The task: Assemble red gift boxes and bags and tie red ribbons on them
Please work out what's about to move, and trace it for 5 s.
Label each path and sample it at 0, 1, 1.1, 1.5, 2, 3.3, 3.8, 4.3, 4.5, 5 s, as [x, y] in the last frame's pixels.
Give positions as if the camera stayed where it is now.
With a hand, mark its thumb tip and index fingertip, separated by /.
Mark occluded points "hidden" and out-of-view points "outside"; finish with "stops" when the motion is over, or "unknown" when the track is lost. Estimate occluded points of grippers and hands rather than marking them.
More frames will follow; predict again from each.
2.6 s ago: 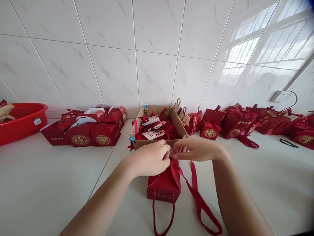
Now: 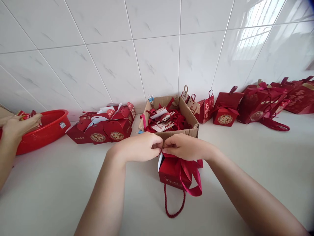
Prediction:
red gift box with rope handles: [176, 170] [176, 168] [176, 168] [174, 168] [172, 168] [163, 172] [167, 175] [166, 170] [160, 172] [161, 166]
red satin ribbon: [191, 178] [147, 137] [150, 143] [161, 150] [163, 151] [161, 156] [164, 152] [164, 147] [159, 149] [164, 126]
left hand: [157, 153]/[154, 155] [93, 97]/[92, 98] [90, 98]/[90, 100] [107, 103]/[106, 108] [110, 100]/[114, 103] [123, 113]/[128, 112] [133, 107]/[124, 89] [139, 91]/[130, 93] [140, 96]/[147, 99] [165, 100]/[172, 89]
right hand: [164, 151]/[173, 156] [199, 160]/[202, 160] [203, 158]/[201, 157] [199, 146]/[191, 144] [191, 133]/[188, 127] [217, 109]/[212, 118] [204, 111]/[198, 114] [199, 101]/[199, 114] [196, 103]/[199, 117] [172, 118]/[173, 125]

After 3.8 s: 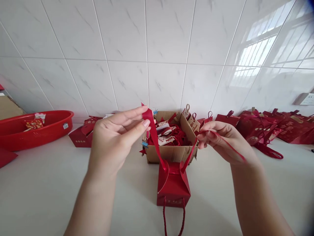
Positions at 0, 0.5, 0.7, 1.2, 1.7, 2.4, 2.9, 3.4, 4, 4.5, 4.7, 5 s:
red gift box with rope handles: [173, 186] [172, 182] [168, 183] [172, 177] [172, 178] [170, 179] [171, 178] [174, 176] [174, 176] [173, 178] stops
red satin ribbon: [172, 165] [171, 160] [168, 161] [175, 142] [178, 134] [177, 143] [176, 141] [176, 142] [177, 141] [182, 136] stops
left hand: [150, 123]/[145, 108] [156, 111]/[149, 111] [157, 115]/[163, 118] [177, 121]/[185, 115] [182, 121]/[183, 125] [174, 117]/[173, 121] [175, 117]/[174, 119] [175, 117]/[175, 117] [175, 116]/[175, 116] [188, 125]/[182, 125] [186, 125]/[179, 117] [183, 126]/[186, 124]
right hand: [207, 133]/[202, 134] [203, 124]/[202, 134] [201, 126]/[202, 138] [181, 136]/[182, 143] [186, 123]/[184, 131] [192, 118]/[188, 127] [190, 119]/[186, 126] [190, 118]/[185, 121] [192, 118]/[188, 124] [187, 123]/[183, 127] [187, 125]/[184, 131] [185, 129]/[183, 129]

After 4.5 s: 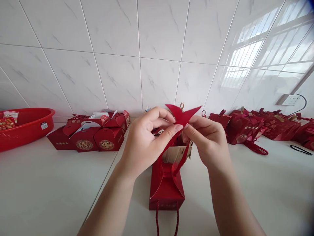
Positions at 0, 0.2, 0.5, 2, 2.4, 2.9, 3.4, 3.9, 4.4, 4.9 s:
red gift box with rope handles: [166, 187] [166, 188] [166, 189] [167, 189] [167, 188] [167, 189] [167, 199] [170, 205] [168, 197] [165, 187]
red satin ribbon: [177, 138] [176, 138] [174, 139] [174, 144] [170, 142] [170, 140] [171, 134] [172, 149] [168, 166] [165, 175]
left hand: [182, 126]/[177, 126] [181, 126]/[174, 117] [178, 127]/[181, 125] [173, 133]/[175, 141] [171, 127]/[166, 144] [168, 134]/[170, 136] [158, 125]/[161, 117] [135, 139]/[138, 135] [116, 161]/[119, 157] [106, 183]/[111, 184]
right hand: [182, 124]/[177, 128] [182, 126]/[178, 132] [180, 131]/[178, 131] [180, 136]/[176, 138] [177, 136]/[169, 139] [176, 133]/[169, 135] [182, 124]/[179, 129] [199, 145]/[197, 152] [214, 159]/[211, 164] [216, 180]/[222, 188]

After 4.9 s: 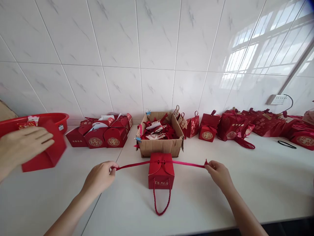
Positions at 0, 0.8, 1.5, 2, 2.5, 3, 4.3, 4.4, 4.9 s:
red gift box with rope handles: [161, 172] [162, 171] [163, 171] [164, 172] [168, 173] [168, 174] [169, 178] stops
red satin ribbon: [161, 163] [162, 162] [163, 163] [166, 162] [170, 158] [167, 162] [163, 161] [163, 161] [164, 158]
left hand: [115, 169]/[119, 170] [109, 172]/[112, 170] [146, 157]/[143, 155] [160, 160]/[158, 158] [166, 153]/[166, 151] [162, 150]/[160, 153] [159, 162]/[162, 167] [163, 157]/[166, 163] [167, 155]/[169, 151]
right hand: [203, 167]/[208, 172] [209, 161]/[210, 166] [174, 157]/[179, 163] [176, 156]/[176, 165] [172, 158]/[166, 156] [169, 160]/[170, 163] [166, 161]/[162, 162] [167, 164]/[163, 166] [165, 163]/[166, 171]

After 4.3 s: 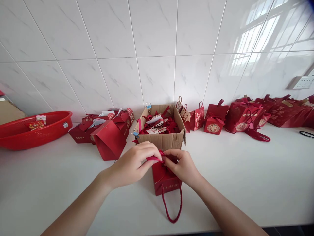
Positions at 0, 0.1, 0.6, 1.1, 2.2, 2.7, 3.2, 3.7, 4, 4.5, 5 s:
red gift box with rope handles: [166, 176] [166, 177] [166, 176] [165, 177] [164, 177] [162, 177] [162, 175] [158, 177] stops
red satin ribbon: [160, 158] [160, 158] [162, 154] [161, 158] [160, 160] [160, 159] [161, 157] [162, 165] stops
left hand: [154, 160]/[159, 165] [160, 154]/[164, 161] [166, 150]/[168, 146] [160, 163]/[163, 155] [160, 161]/[160, 162] [157, 158]/[158, 162] [159, 162]/[160, 162] [159, 161]/[159, 164] [159, 162]/[159, 165] [160, 161]/[158, 164] [157, 161]/[155, 163]
right hand: [164, 158]/[160, 159] [166, 161]/[161, 163] [163, 159]/[165, 168] [164, 158]/[169, 157] [162, 165]/[160, 160] [162, 160]/[163, 168] [161, 160]/[161, 167] [170, 159]/[166, 155] [173, 160]/[160, 152] [180, 158]/[169, 154] [170, 161]/[167, 161]

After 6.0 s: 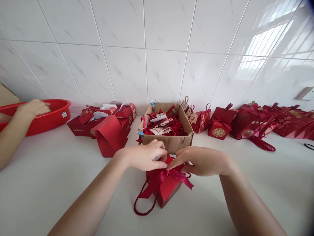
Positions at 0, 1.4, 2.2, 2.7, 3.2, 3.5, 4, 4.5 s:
left hand: [166, 165]/[160, 166] [167, 173]/[158, 164] [167, 170]/[157, 164] [166, 169]/[152, 167] [167, 169]/[156, 166] [168, 170]/[156, 166] [168, 172]/[156, 171] [167, 170]/[155, 173]
right hand: [186, 167]/[165, 174] [172, 159]/[174, 165] [177, 165]/[179, 165] [176, 162]/[182, 164] [170, 163]/[182, 161] [169, 164]/[183, 159] [171, 163]/[184, 160] [171, 165]/[184, 162]

